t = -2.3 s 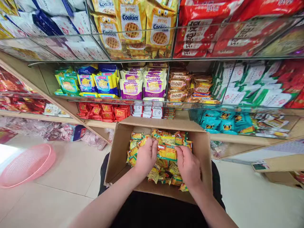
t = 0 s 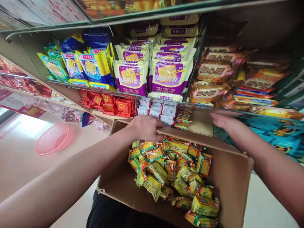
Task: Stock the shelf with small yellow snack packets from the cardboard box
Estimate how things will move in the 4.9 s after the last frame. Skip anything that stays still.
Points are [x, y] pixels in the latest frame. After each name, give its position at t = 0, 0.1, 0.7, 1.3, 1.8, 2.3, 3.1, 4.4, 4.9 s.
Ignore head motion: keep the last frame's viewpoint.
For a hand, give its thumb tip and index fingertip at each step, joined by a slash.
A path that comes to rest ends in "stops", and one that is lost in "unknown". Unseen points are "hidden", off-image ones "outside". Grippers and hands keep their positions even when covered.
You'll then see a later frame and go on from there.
open cardboard box: [173, 177] [171, 180] [159, 189] [161, 193] [161, 193] [161, 193] [161, 193] [175, 179] [175, 179]
small yellow snack packet: hidden hidden hidden [161, 194] [166, 188] [167, 193] [185, 197] hidden hidden
left hand: [165, 137]/[164, 129] [164, 138]/[163, 131] [159, 151]/[167, 133] [157, 183]/[156, 173] [155, 169]/[153, 180] [155, 172]/[149, 184] [180, 218]/[177, 205] [158, 126]/[153, 129] [158, 125]/[153, 129]

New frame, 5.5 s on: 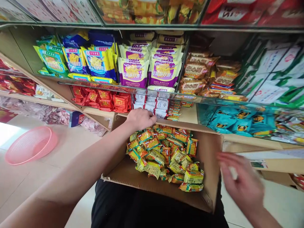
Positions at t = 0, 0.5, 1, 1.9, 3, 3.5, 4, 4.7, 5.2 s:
open cardboard box: [164, 161] [161, 164] [162, 166] [162, 166] [162, 162] [168, 150] [165, 152] [164, 163] [161, 163]
small yellow snack packet: [191, 147] [188, 134] [161, 154] [163, 164] [188, 110] hidden hidden hidden hidden
left hand: [156, 117]/[149, 120] [154, 125]/[158, 118] [156, 156]/[156, 145] [157, 152]/[155, 161] [160, 128]/[163, 124] [162, 125]/[163, 121] [163, 124]/[163, 120] [163, 131]/[165, 123] [153, 170]/[161, 161]
right hand: [218, 162]/[214, 155] [191, 145]/[187, 132] [173, 161]/[175, 147] [174, 157]/[169, 162] [193, 112]/[190, 110] unknown

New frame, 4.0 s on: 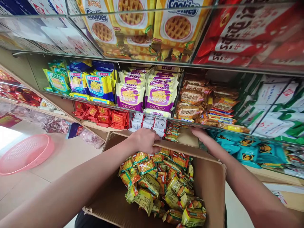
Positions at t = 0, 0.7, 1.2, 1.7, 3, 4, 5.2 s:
open cardboard box: [159, 187] [157, 204] [153, 204] [153, 204] [153, 204] [153, 204] [155, 195]
small yellow snack packet: hidden [173, 190] [173, 193] [158, 211] [161, 200] [161, 198] [191, 133]
left hand: [159, 149]/[160, 143] [158, 158]/[162, 149] [145, 206]/[155, 195] [154, 205]/[153, 203] [162, 204]/[158, 194] [155, 191]/[152, 170] [160, 154]/[164, 147]
right hand: [188, 124]/[187, 122] [177, 198]/[176, 184] [179, 199]/[179, 192] [165, 197]/[166, 199] [177, 190]/[174, 195] [167, 208]/[172, 200] [196, 136]/[195, 134]

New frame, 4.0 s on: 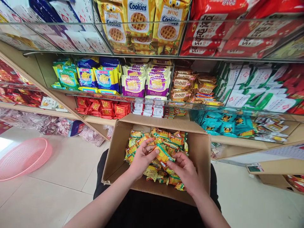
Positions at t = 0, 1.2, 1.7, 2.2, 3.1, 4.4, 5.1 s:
open cardboard box: [159, 160] [159, 160] [163, 153] [165, 152] [160, 159] [157, 161] [158, 163]
small yellow snack packet: [164, 156] [184, 117] hidden hidden hidden hidden hidden
small yellow snack packet: hidden hidden hidden hidden hidden [168, 157] [199, 122]
left hand: [159, 150]/[155, 140] [160, 131]/[163, 127] [163, 131]/[164, 124] [164, 130]/[163, 126] [164, 133]/[162, 127] [156, 144]/[155, 156] [163, 131]/[165, 125]
right hand: [169, 162]/[172, 159] [188, 119]/[187, 117] unknown

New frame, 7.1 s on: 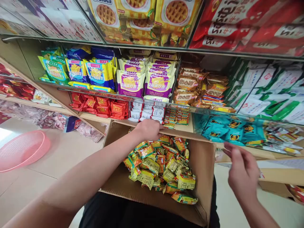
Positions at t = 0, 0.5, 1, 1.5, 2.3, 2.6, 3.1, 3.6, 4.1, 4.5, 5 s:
open cardboard box: [158, 169] [156, 175] [153, 179] [153, 179] [153, 179] [153, 179] [153, 179] [153, 173] [156, 164] [159, 157] [161, 157]
small yellow snack packet: [186, 182] [182, 185] [173, 172] [166, 163] [161, 162] [166, 161] [163, 175] [200, 137] [182, 123] [180, 120] hidden
left hand: [161, 135]/[163, 131] [160, 139]/[164, 131] [169, 182]/[169, 163] [163, 174]/[162, 161] [158, 175]/[154, 152] [157, 162]/[155, 153] [167, 181]/[168, 169] [175, 148]/[180, 131] [169, 140]/[168, 136] [169, 137]/[168, 133] [170, 136]/[169, 132]
right hand: [227, 151]/[218, 145] [185, 187]/[177, 180] [174, 172]/[175, 169] [179, 156]/[176, 155] [178, 170]/[176, 156] [180, 164]/[177, 166] [173, 168]/[172, 169] [200, 150]/[202, 142] [186, 123]/[183, 122] [180, 124]/[184, 116] [180, 124]/[183, 116]

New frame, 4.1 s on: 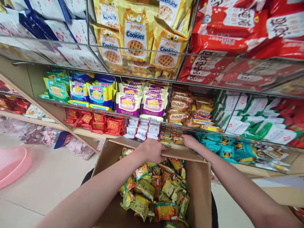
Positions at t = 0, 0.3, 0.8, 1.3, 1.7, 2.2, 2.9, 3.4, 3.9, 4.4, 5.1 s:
open cardboard box: [152, 189] [155, 180] [158, 180] [151, 193] [150, 204] [150, 204] [150, 204] [150, 204] [151, 199] [154, 192] [156, 183]
small yellow snack packet: [165, 211] [165, 211] [165, 211] [165, 211] [166, 213] [157, 197] [165, 200] [163, 184] [201, 153] [178, 141] [176, 139]
left hand: [166, 159]/[165, 155] [166, 157]/[165, 152] [166, 155]/[165, 150] [169, 159]/[165, 152] [157, 185]/[167, 178] [155, 189]/[154, 191] [153, 185]/[157, 195] [164, 191]/[166, 184] [167, 160]/[169, 155] [170, 160]/[170, 155] [172, 159]/[171, 152]
right hand: [183, 141]/[180, 139] [177, 141]/[181, 133] [177, 141]/[179, 132] [208, 188]/[205, 178] [177, 214]/[167, 205] [166, 195]/[163, 195] [180, 190]/[178, 203] [166, 207]/[165, 192] [207, 158]/[205, 150] [182, 142]/[180, 140] [179, 141]/[177, 139]

